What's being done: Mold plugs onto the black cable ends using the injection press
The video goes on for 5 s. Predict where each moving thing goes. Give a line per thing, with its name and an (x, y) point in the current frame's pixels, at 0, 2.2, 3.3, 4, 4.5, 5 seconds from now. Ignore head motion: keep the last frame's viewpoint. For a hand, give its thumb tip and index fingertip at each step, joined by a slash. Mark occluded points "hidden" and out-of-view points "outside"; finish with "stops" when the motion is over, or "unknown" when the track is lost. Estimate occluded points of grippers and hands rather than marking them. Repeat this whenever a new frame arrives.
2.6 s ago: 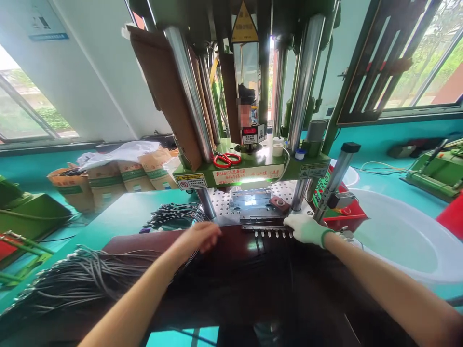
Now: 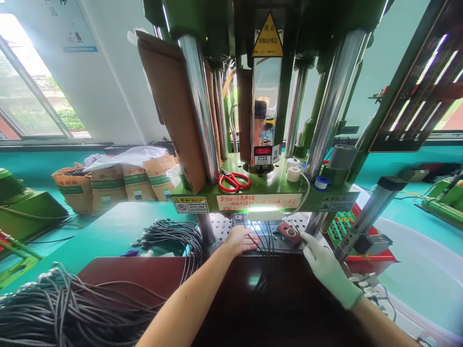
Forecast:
left hand: (253, 230)/(251, 230) (246, 223)/(247, 223) (250, 220)/(253, 218) (259, 220)/(262, 219) (260, 222)/(259, 216) (259, 223)/(257, 219)
right hand: (307, 243)/(301, 233) (269, 220)/(271, 217) (260, 219)/(261, 213) (255, 220)/(255, 213) (263, 223)/(264, 223) (261, 220)/(263, 225)

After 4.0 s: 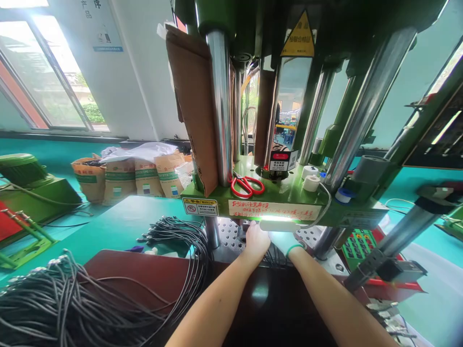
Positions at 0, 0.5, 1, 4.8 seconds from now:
small bunch of black cables: (275, 256) (270, 251) (269, 251) (276, 279)
right hand: (263, 228)/(263, 220) (272, 232)/(272, 232) (270, 229)/(271, 234) unknown

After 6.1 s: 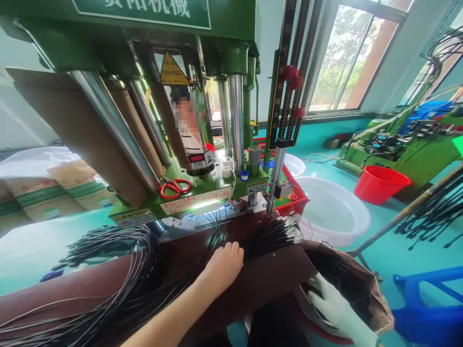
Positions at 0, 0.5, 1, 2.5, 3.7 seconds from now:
small bunch of black cables: hidden (256, 234) (265, 236) (261, 204) hidden
left hand: (236, 260)/(238, 258) (232, 245)/(233, 247) (236, 259)/(233, 266) (267, 211)/(265, 217) (290, 262)/(289, 276)
right hand: (310, 290)/(301, 269) (319, 273)/(312, 254) (287, 241)/(278, 223) (303, 218)/(300, 202) (265, 261)/(248, 251)

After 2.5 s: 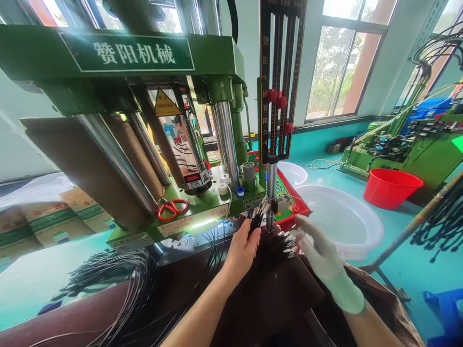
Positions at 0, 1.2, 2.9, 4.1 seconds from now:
small bunch of black cables: (255, 222) hidden (249, 275) (248, 276)
left hand: (262, 230)/(260, 235) (289, 286)/(291, 301) (256, 273)/(255, 283) (260, 272)/(254, 283)
right hand: (300, 234)/(296, 217) (260, 286)/(244, 274) (269, 275)/(262, 263) (270, 274)/(264, 263)

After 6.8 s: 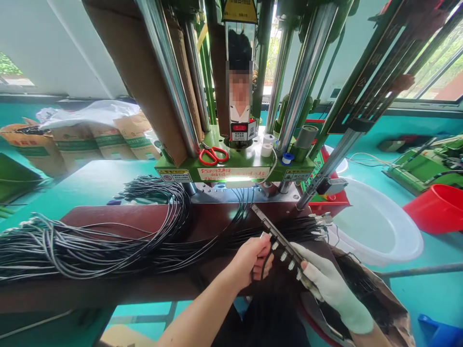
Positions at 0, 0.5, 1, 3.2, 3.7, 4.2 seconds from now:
metal fixture bar: (286, 248) (285, 250) (278, 254) (270, 260) stops
small bunch of black cables: (271, 256) (273, 260) (271, 266) (270, 272) stops
large looped bundle of black cables: (134, 249) (134, 249) (134, 249) (134, 249) (134, 249) (109, 245)
left hand: (270, 234)/(260, 255) (268, 235)/(260, 259) (266, 248)/(246, 260) (264, 231)/(264, 232) (156, 278)/(154, 242) (113, 253)/(113, 242)
right hand: (302, 259)/(289, 244) (303, 262)/(289, 248) (301, 272)/(287, 253) unknown

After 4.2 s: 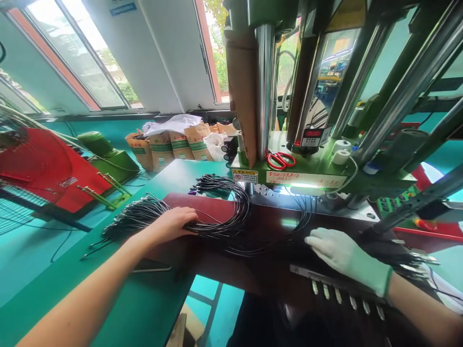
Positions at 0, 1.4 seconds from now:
large looped bundle of black cables: (192, 227) (202, 222)
left hand: (197, 233)/(196, 225) (204, 225)/(205, 220)
right hand: (313, 244)/(311, 247) (289, 244)/(290, 247)

